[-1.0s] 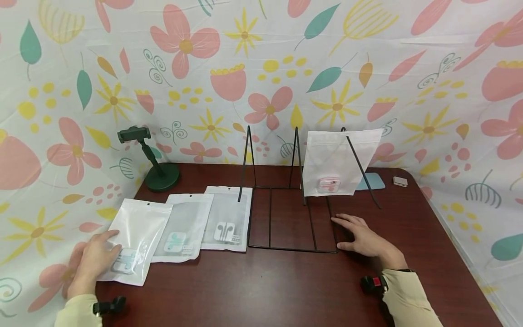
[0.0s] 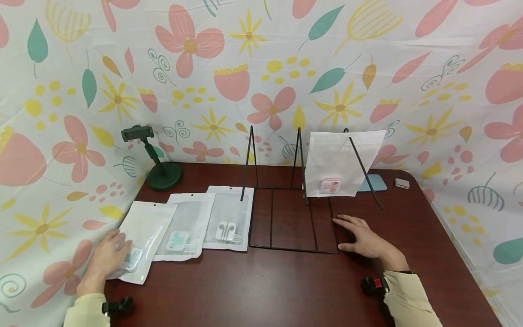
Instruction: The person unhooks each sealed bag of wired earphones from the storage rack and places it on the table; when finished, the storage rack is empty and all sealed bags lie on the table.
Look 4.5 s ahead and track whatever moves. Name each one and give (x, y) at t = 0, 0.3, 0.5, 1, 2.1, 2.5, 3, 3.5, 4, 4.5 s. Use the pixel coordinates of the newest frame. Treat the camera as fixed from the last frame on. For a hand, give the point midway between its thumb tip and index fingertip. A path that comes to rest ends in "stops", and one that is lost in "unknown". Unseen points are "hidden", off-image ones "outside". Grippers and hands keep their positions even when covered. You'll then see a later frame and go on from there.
left hand: (135, 237) (136, 236) (140, 233) (159, 225) (215, 214) (235, 215) (266, 222) (281, 228) stops

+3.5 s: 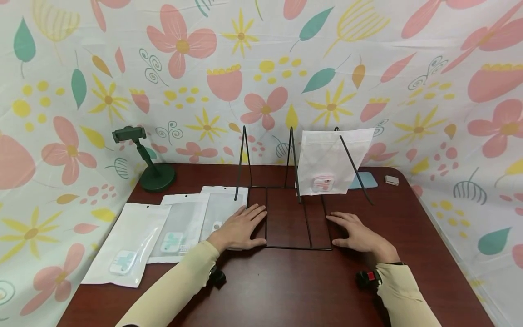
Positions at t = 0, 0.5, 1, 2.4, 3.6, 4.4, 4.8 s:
white bag of pink earphones: (331, 162) (331, 162) (331, 162) (331, 162) (331, 167) (338, 174) (340, 179)
right hand: (338, 229) (343, 226) (354, 202) (357, 172) (355, 178) (364, 187) (369, 190)

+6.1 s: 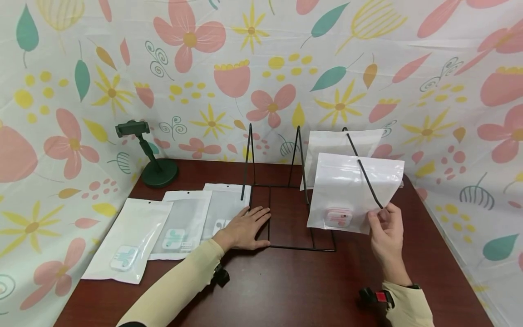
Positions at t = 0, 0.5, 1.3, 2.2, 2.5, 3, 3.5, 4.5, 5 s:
white bag of pink earphones: (352, 193) (356, 199) (361, 209) (364, 219) (368, 223) (369, 227) (373, 232) (380, 251) (408, 249)
right hand: (382, 207) (387, 214) (394, 225) (397, 238) (400, 242) (403, 245) (408, 252) (417, 264) (441, 264)

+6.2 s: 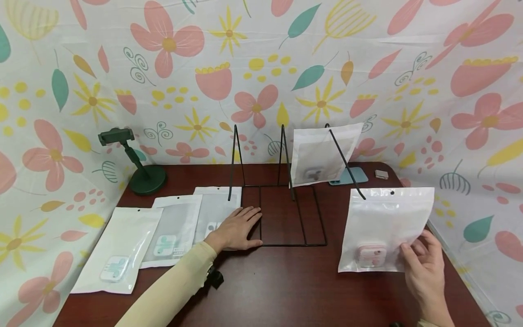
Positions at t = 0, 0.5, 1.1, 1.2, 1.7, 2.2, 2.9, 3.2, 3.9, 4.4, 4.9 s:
white bag of pink earphones: (383, 230) (369, 224) (359, 217) (359, 217) (356, 216) (354, 217) (353, 219) (353, 220) (352, 221) (349, 223) (346, 221)
right hand: (418, 236) (405, 225) (398, 217) (398, 217) (395, 214) (391, 214) (389, 218) (387, 221) (387, 221) (382, 224) (382, 222)

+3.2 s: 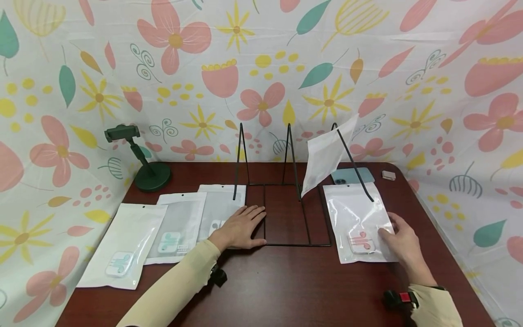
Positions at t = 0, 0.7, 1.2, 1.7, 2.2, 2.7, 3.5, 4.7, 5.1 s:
right hand: (394, 222) (394, 223) (388, 225) (388, 224) (382, 197) (370, 179) (364, 164) (356, 150) (353, 148)

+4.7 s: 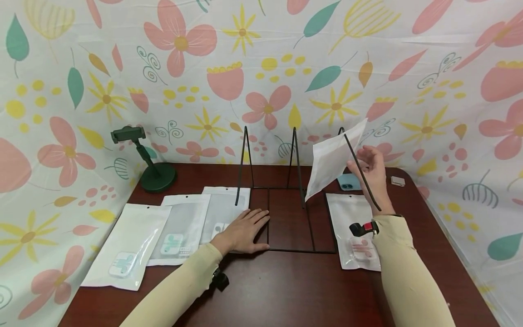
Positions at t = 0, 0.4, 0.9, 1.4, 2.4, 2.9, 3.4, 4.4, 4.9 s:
white bag of black earphones: (333, 159) (333, 159) (333, 161) (335, 163) (342, 173) (346, 180) (349, 185) (356, 193) (358, 198)
right hand: (364, 154) (361, 152) (362, 159) (363, 165) (373, 175) (378, 181) (382, 185) (391, 196) (393, 201)

